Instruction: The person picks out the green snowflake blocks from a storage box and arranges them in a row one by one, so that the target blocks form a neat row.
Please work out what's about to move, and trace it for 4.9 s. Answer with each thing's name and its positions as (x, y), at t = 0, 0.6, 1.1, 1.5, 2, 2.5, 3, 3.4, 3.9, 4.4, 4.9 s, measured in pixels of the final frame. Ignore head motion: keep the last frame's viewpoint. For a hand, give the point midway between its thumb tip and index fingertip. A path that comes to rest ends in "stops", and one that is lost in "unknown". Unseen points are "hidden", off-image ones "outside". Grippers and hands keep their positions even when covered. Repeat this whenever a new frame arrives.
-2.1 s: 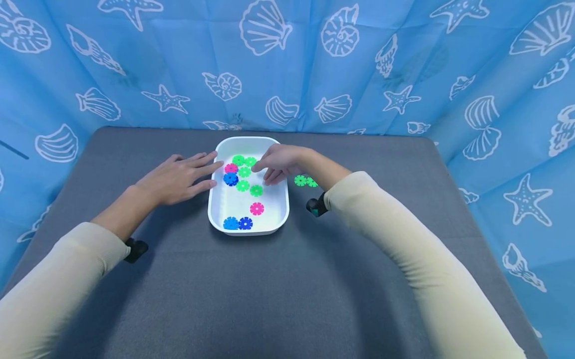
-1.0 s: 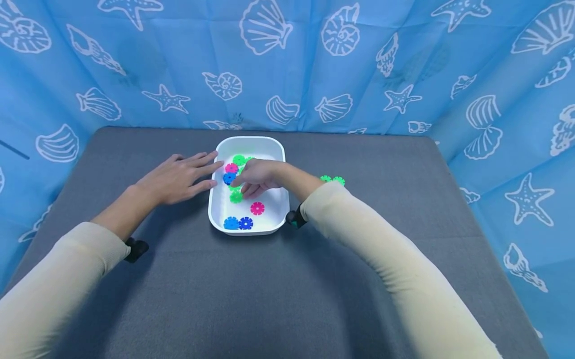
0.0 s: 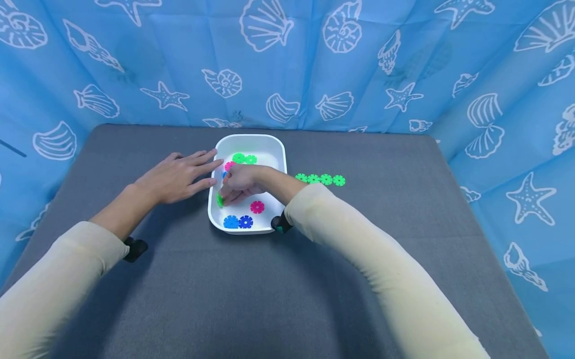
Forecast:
green snowflake block: (220, 200) (219, 200) (222, 201) (223, 202) (238, 205) (288, 190) (337, 177) (352, 180) stops
right hand: (226, 192) (222, 193) (227, 192) (231, 194) (243, 198) (293, 187) (345, 172) (361, 176) (365, 177) (364, 179) (358, 155)

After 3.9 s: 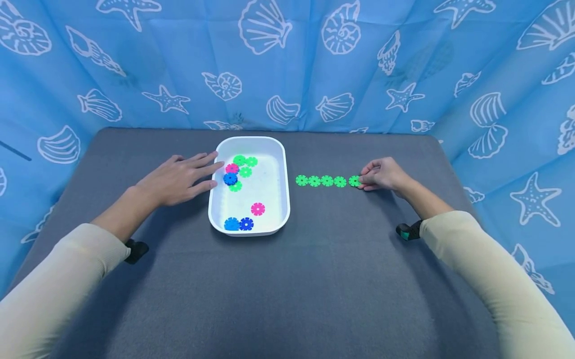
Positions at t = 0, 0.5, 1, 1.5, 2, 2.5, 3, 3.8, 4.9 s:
green snowflake block: (235, 185) (235, 185) (235, 185) (235, 185) (235, 185) (235, 185) (235, 186) (226, 189) (223, 193)
right hand: (366, 178) (365, 181) (358, 156) (314, 139) (271, 151) (246, 172) (239, 177) (233, 182) (229, 186)

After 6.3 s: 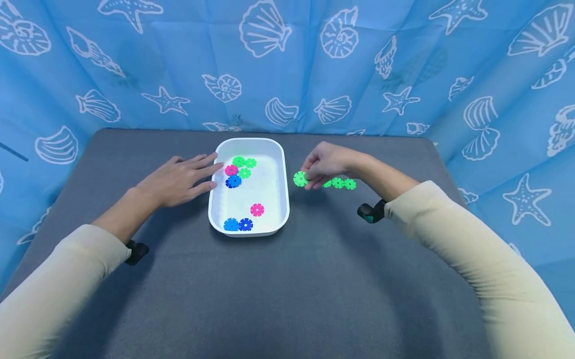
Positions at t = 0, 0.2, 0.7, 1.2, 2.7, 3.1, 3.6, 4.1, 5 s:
green snowflake block: (300, 178) (321, 176) (358, 179) (366, 183) (361, 185) stops
green snowflake block: (238, 162) (238, 162) (238, 162) (238, 162) (238, 162) (238, 162) (238, 162) (235, 162) (224, 169)
right hand: (309, 177) (332, 174) (369, 176) (377, 181) (301, 139) (271, 144) (251, 151) (246, 156) (234, 164)

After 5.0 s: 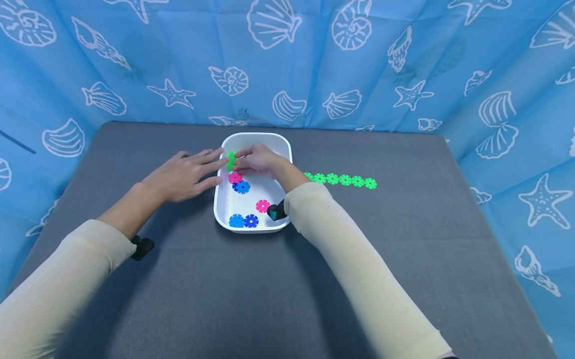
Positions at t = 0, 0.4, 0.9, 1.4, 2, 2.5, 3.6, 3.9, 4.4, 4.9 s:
green snowflake block: (230, 165) (228, 168) (228, 168) (232, 172) (243, 164) (284, 174) (381, 187) stops
right hand: (240, 160) (235, 163) (234, 167) (241, 169) (252, 163) (293, 171) (393, 186) (396, 185) (397, 185) (396, 175)

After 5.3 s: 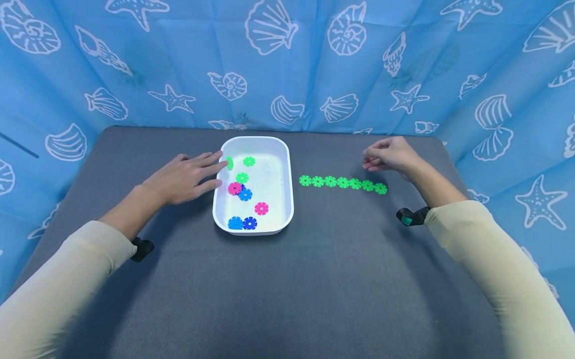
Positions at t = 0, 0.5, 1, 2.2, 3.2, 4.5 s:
green snowflake block: (242, 178) (242, 178) (242, 178) (239, 178) (227, 178) (243, 172)
right hand: (369, 153) (324, 134) (277, 146) (247, 171) (235, 178) (251, 170)

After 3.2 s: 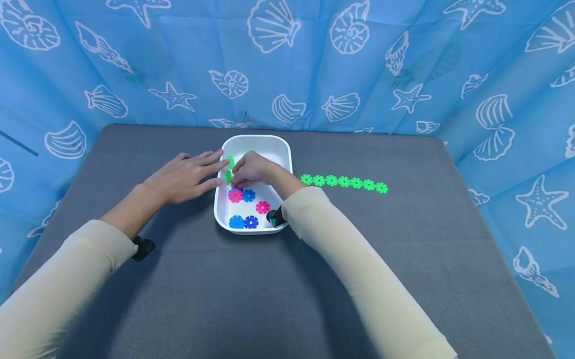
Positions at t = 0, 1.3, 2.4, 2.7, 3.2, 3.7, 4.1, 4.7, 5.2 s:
green snowflake block: (228, 177) (244, 171) (365, 174) (386, 180) (399, 189) stops
right hand: (236, 177) (253, 169) (375, 171) (394, 178) (409, 187) (408, 186) (398, 158) (332, 133) (279, 135)

